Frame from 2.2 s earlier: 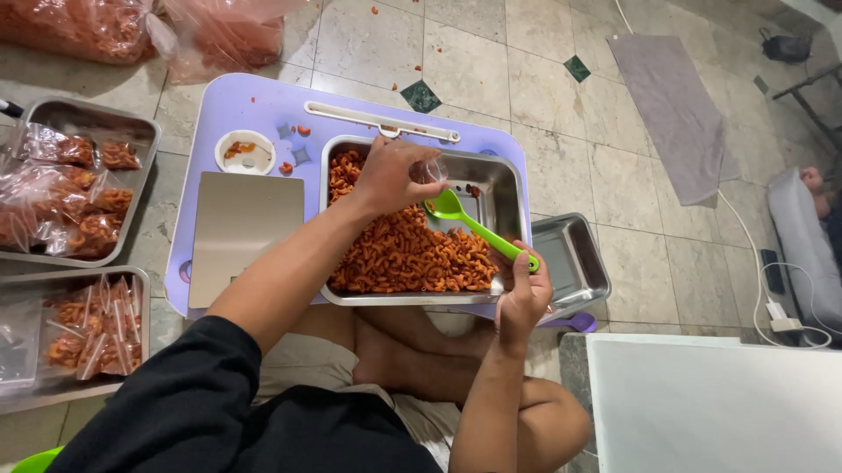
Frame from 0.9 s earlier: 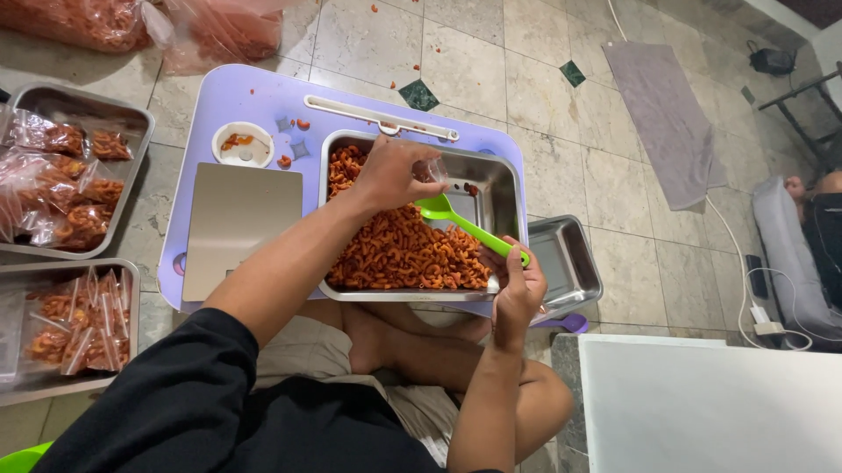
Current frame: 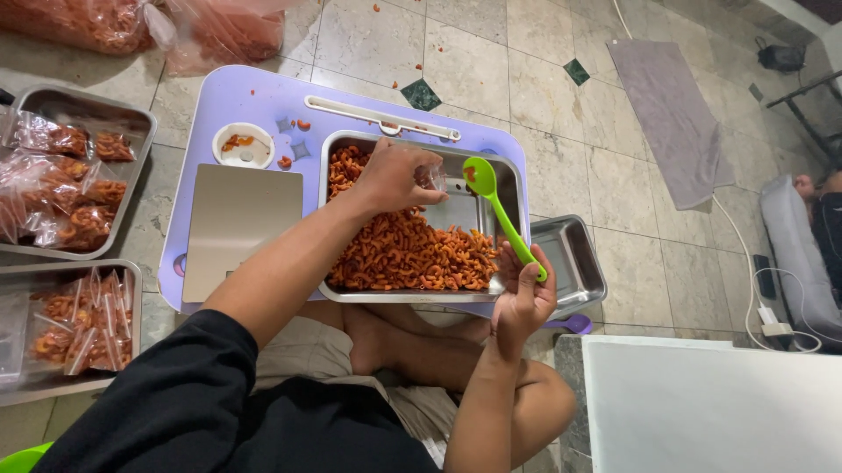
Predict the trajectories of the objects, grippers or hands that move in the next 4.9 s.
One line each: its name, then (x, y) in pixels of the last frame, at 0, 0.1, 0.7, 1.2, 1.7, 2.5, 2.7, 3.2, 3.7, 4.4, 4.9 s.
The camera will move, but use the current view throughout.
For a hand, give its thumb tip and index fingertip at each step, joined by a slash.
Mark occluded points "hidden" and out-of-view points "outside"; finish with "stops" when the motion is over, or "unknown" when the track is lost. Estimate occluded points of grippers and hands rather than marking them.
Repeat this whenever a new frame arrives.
green plastic spoon: (504, 218) (500, 218) (472, 233) (480, 228) (501, 217) (472, 238) (480, 234) (484, 235) (482, 234) (497, 227) (503, 226)
small clear zip bag of snacks: (429, 180) (429, 179) (429, 176) (429, 178) (433, 181) (431, 175) (442, 171) (424, 162) (425, 165) (430, 180) (433, 185)
right hand: (534, 267)/(534, 250) (532, 268)/(534, 250) (521, 256)/(513, 245) (529, 251)/(519, 241) (537, 268)/(537, 252) (522, 255)/(514, 246) (529, 257)/(519, 247) (532, 262)/(524, 253) (528, 264)/(523, 253) (542, 259)/(537, 252) (538, 275)/(537, 265)

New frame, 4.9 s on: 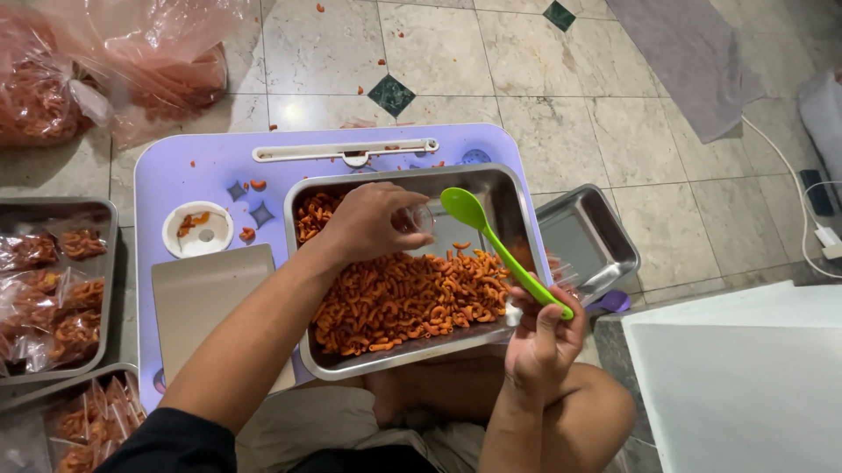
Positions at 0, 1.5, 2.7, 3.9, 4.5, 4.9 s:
green plastic spoon: (504, 252) (461, 277) (486, 265) (463, 272) (497, 253) (487, 258)
small clear zip bag of snacks: (414, 221) (393, 201) (398, 213) stops
left hand: (432, 241)/(429, 200) (414, 199)/(408, 177) (418, 210)/(412, 190) (415, 223)/(412, 190) (418, 232)/(413, 194) (419, 224)/(413, 190)
right hand: (554, 306)/(552, 290) (519, 303)/(513, 286) (531, 303)/(525, 288) (521, 296)/(513, 279) (546, 302)/(546, 281) (537, 299)/(533, 280)

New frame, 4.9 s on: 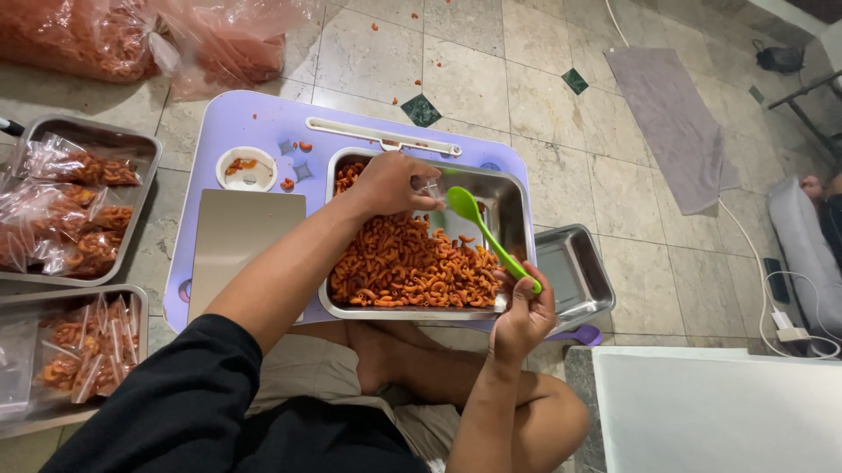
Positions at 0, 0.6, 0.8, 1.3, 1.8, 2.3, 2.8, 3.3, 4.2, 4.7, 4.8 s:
green plastic spoon: (492, 240) (485, 245) (501, 239) (494, 237) (472, 243) (494, 236) (498, 232) (465, 243) (507, 230) (487, 236) (483, 237)
right hand: (530, 280)/(528, 266) (536, 277)/(530, 265) (544, 284)/(541, 270) (524, 276)/(524, 261) (520, 268)/(508, 257) (538, 274)/(529, 262) (533, 282)/(528, 264) (515, 271)/(504, 258) (544, 280)/(536, 264) (528, 278)/(520, 263) (523, 275)/(513, 262)

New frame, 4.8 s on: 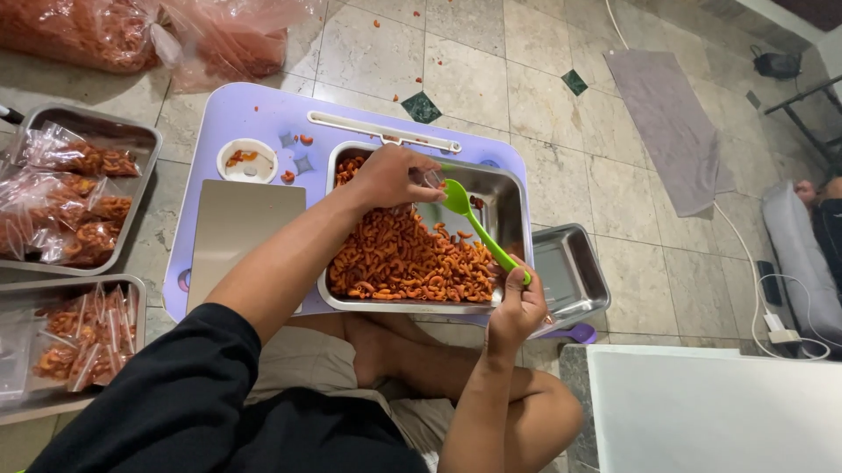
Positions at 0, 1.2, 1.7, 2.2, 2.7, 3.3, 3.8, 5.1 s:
green plastic spoon: (483, 233) (468, 242) (465, 241) (476, 238) (490, 223) (493, 223) (489, 227) (482, 236)
small clear zip bag of snacks: (426, 179) (428, 179) (427, 180) (427, 178) (426, 183) (423, 159) (398, 147) (245, 242)
left hand: (441, 197)/(440, 170) (437, 195)/(439, 169) (438, 198)/(440, 171) (438, 195)/(439, 169) (440, 204)/(438, 171) (434, 143)/(436, 137) (423, 151)/(418, 119) (253, 254)/(222, 201)
right hand: (521, 270)/(512, 258) (521, 263)/(508, 256) (518, 261)/(507, 257) (528, 265)/(517, 259) (527, 276)/(527, 260) (532, 275)/(529, 262) (527, 267)/(526, 255) (520, 269)/(518, 260)

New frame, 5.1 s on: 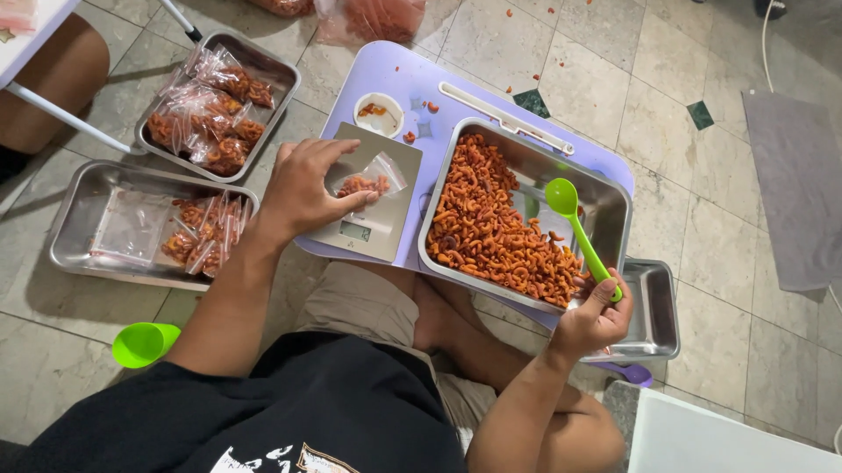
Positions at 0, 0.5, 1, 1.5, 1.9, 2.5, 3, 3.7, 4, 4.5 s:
green plastic spoon: (583, 239) (582, 238) (581, 234) (552, 217) (568, 221) (582, 212) (556, 223) (590, 219) (588, 215) (576, 220)
small clear zip bag of snacks: (368, 183) (375, 181) (403, 153) (504, 152) (510, 160) (519, 169) (520, 165) (520, 172) (522, 172) (471, 152)
left hand: (373, 195)/(359, 142) (394, 205)/(366, 150) (419, 175)/(411, 141) (526, 174)/(517, 145) (528, 178)/(526, 144) (529, 192)/(533, 158) (533, 186)/(536, 151) (534, 188)/(534, 153) (537, 197)/(538, 159) (485, 144)/(485, 131)
right hand: (616, 281)/(614, 272) (616, 280)/(615, 270) (613, 277)/(612, 267) (592, 250)/(588, 242) (610, 261)/(603, 251) (614, 279)/(613, 264) (591, 255)/(586, 248) (622, 279)/(616, 264) (617, 279)/(615, 264) (611, 266)/(608, 255)

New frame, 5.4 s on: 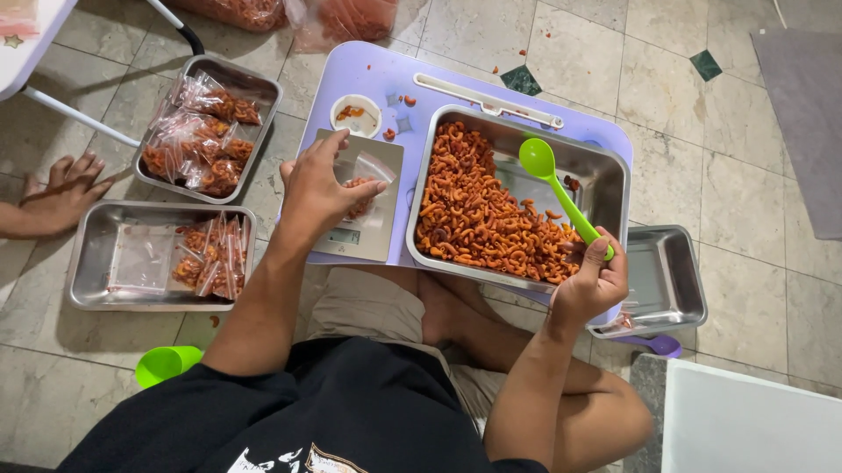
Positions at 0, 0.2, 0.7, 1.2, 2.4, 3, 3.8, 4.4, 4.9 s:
green plastic spoon: (566, 200) (564, 199) (564, 201) (543, 196) (561, 190) (570, 184) (572, 193) stops
small clear zip bag of snacks: (367, 183) (367, 183) (374, 178) (382, 161) (493, 156) (493, 157) (362, 176) stops
left hand: (383, 189)/(348, 131) (385, 187)/(347, 131) (397, 196)/(358, 152) (400, 160)/(388, 138) (514, 175)/(508, 135) (516, 169)/(511, 132) (379, 193)/(360, 150) (374, 188)/(343, 128) (381, 192)/(344, 143)
right hand: (606, 240)/(601, 229) (606, 239)/(599, 228) (603, 238)/(599, 227) (578, 230)/(576, 222) (609, 237)/(601, 226) (613, 242)/(608, 229) stops

